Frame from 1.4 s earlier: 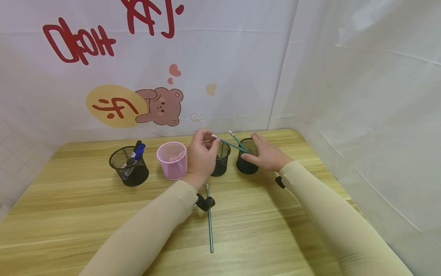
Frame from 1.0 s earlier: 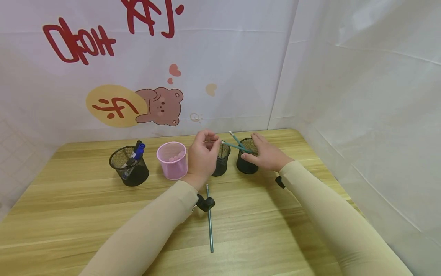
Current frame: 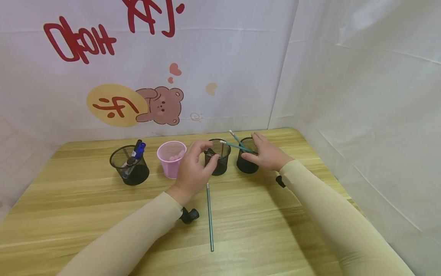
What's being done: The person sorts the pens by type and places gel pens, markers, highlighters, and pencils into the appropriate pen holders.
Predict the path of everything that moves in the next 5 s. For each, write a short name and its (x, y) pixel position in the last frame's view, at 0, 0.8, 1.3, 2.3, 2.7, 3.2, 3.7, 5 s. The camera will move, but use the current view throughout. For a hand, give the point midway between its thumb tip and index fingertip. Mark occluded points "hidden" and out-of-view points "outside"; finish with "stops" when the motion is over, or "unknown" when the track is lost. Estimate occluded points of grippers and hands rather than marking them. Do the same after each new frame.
teal pencil with white eraser: (210, 217) (210, 217) (210, 217) (204, 217) (201, 218) stops
left hand: (215, 151) (208, 177) (208, 188) (209, 192) stops

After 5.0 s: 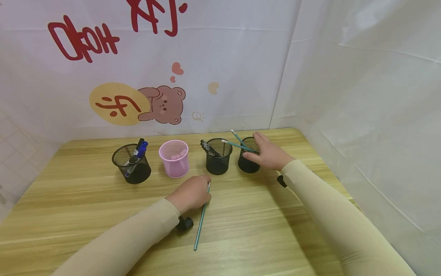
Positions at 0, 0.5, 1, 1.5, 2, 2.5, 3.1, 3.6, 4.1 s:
teal pencil with white eraser: (202, 216) (204, 213) (209, 203) (219, 177) (216, 150) (214, 136) (219, 133) (227, 137) (233, 140)
left hand: (208, 193) (212, 184) (215, 173) (216, 152) (202, 130) (195, 121) (199, 119) (211, 123) (217, 127)

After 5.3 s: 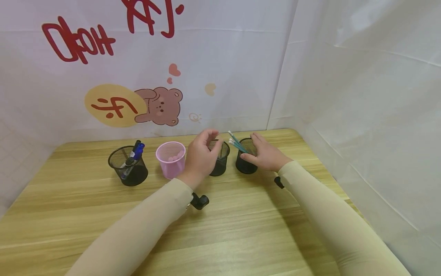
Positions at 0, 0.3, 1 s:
left hand: (220, 136) (221, 140) (188, 154)

